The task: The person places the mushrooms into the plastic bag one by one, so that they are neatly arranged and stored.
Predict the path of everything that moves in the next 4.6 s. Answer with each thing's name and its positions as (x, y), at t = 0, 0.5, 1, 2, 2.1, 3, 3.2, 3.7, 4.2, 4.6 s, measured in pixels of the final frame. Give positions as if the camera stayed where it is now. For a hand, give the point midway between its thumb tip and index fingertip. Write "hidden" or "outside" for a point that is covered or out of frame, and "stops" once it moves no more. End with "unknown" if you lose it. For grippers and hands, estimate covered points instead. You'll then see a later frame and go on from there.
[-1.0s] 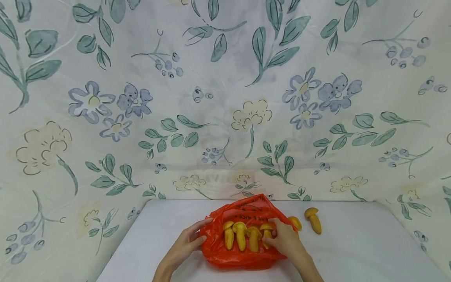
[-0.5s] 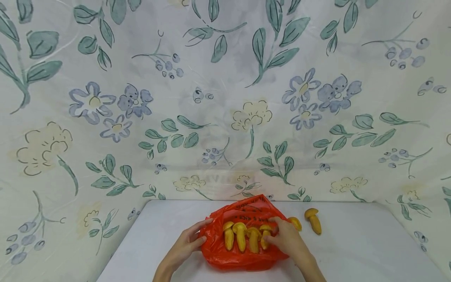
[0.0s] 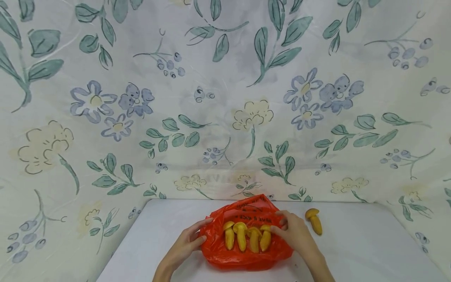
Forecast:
right hand: (261, 220) (275, 212) (285, 214) (297, 214) (297, 215) (301, 218) (303, 218) stops

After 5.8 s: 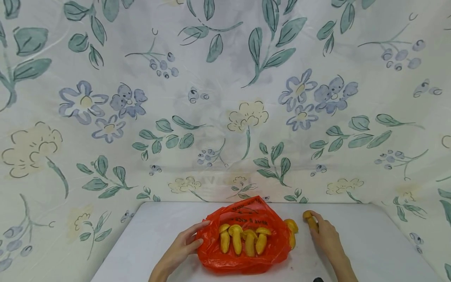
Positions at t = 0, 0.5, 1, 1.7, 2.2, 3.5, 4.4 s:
slender yellow mushroom: (311, 221) (309, 221) (307, 217) (299, 213) (295, 212) (277, 210) (261, 215)
right hand: (299, 220) (298, 219) (294, 216) (287, 212) (282, 210) (265, 209) (249, 214)

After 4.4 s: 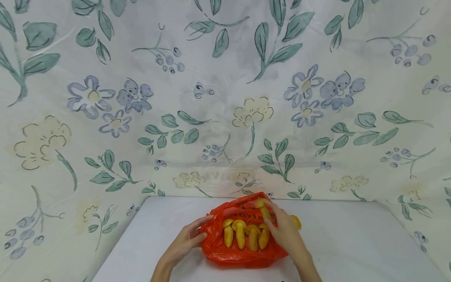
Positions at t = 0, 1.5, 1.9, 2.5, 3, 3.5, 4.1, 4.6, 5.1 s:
slender yellow mushroom: (264, 211) (255, 221) (252, 225) (247, 228) (246, 229) (243, 234) stops
right hand: (252, 209) (243, 219) (240, 223) (236, 228) (235, 229) (236, 228) (242, 223) (254, 218) (262, 215)

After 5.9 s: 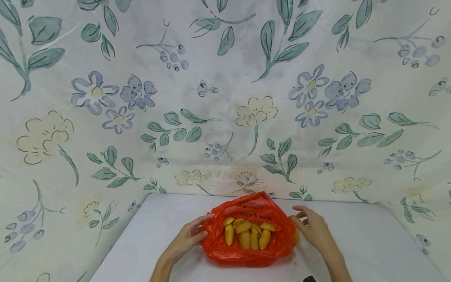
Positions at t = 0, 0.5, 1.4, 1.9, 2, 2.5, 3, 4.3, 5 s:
yellow mushroom with a round cap: (297, 232) (297, 232) (297, 226) (297, 226) (297, 226) (297, 226) (298, 227) (298, 220) (296, 218)
right hand: (280, 213) (284, 216) (282, 222) (282, 222) (283, 223) (282, 223) (284, 223) (286, 215) (283, 213)

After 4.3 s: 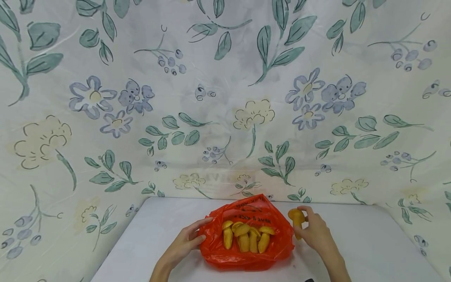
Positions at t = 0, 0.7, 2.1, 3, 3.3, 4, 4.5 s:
yellow mushroom with a round cap: (297, 222) (294, 220) (277, 224) (265, 230) (263, 231) stops
right hand: (284, 217) (281, 215) (264, 219) (252, 225) (250, 227) (247, 228) (247, 230)

